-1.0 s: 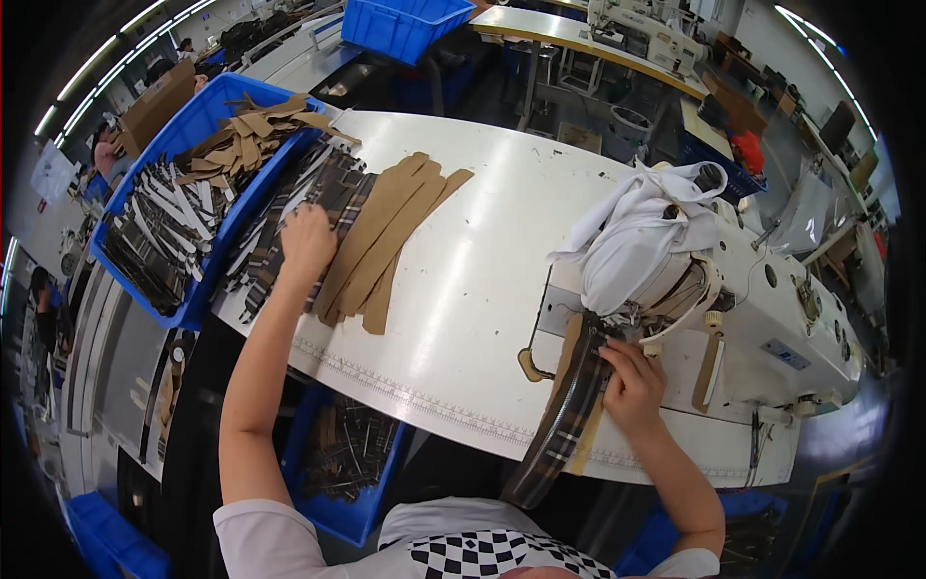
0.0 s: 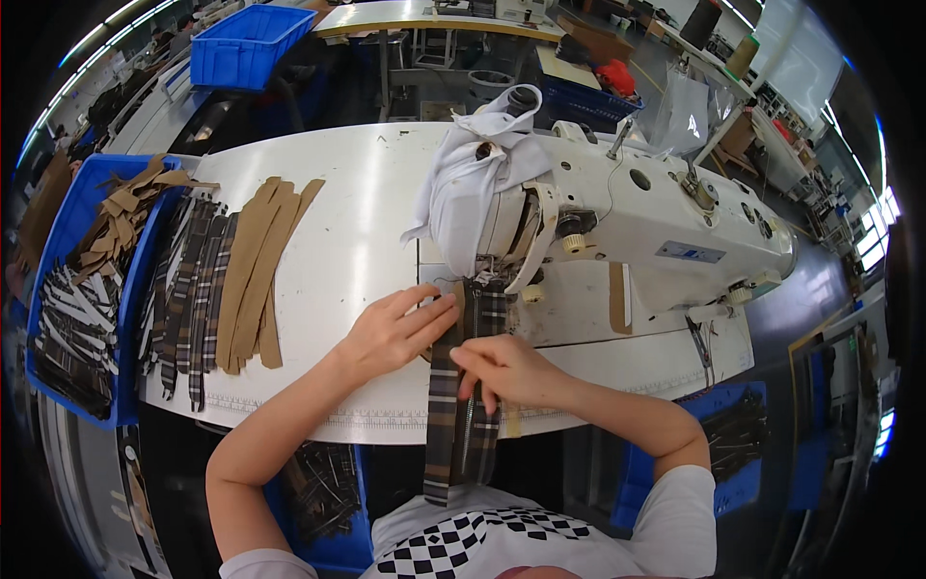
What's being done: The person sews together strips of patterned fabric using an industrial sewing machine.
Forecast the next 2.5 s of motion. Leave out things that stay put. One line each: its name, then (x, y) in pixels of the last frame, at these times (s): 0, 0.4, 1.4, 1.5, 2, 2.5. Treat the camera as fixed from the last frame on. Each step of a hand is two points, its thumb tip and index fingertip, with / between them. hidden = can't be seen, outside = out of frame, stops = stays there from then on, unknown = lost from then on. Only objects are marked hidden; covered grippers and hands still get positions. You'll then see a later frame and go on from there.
right hand: (453, 365)/(463, 378) (479, 348)/(484, 315) (477, 360)/(489, 334) (478, 358)/(488, 332) (476, 359)/(484, 319) (477, 359)/(484, 318)

